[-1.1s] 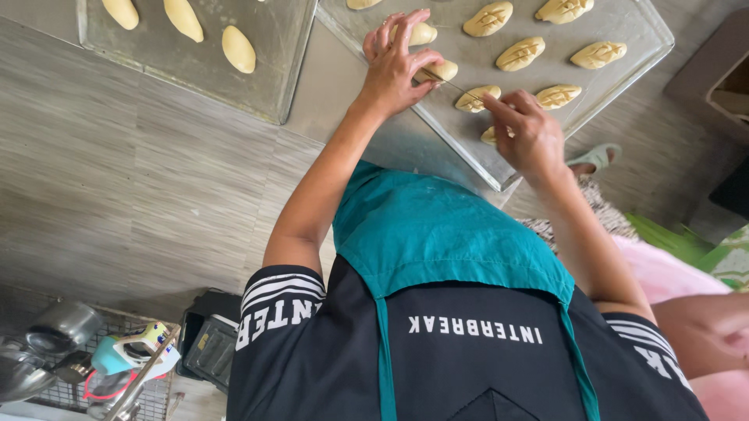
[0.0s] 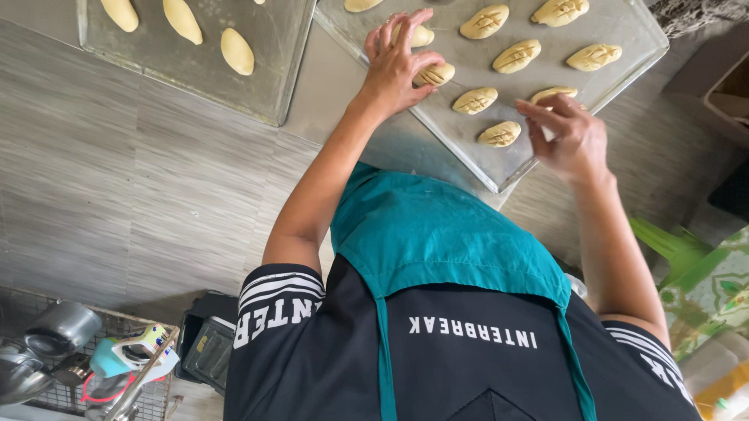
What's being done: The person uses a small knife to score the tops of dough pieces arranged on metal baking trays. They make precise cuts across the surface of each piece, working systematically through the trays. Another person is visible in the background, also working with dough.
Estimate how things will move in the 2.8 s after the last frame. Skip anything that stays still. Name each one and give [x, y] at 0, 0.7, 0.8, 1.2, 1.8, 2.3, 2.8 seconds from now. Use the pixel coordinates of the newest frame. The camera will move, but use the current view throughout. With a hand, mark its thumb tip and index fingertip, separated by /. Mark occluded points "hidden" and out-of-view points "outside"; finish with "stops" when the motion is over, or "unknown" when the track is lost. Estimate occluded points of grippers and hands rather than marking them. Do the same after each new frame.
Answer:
small knife with red handle: [517, 109] [476, 55] [484, 56] [511, 58] [514, 53] [490, 52] [459, 57]
left hand: [431, 90]/[437, 67] [437, 87]/[434, 66] [436, 88]/[434, 66] [436, 91]/[434, 68] [430, 91]/[431, 67] [407, 55]/outside [430, 50]/[431, 29]
right hand: [530, 118]/[519, 106] [478, 80]/[452, 65] [480, 79]/[458, 64] [530, 69]/[509, 62] [539, 55]/[512, 56] [507, 63]/[495, 50] [469, 71]/[457, 48]

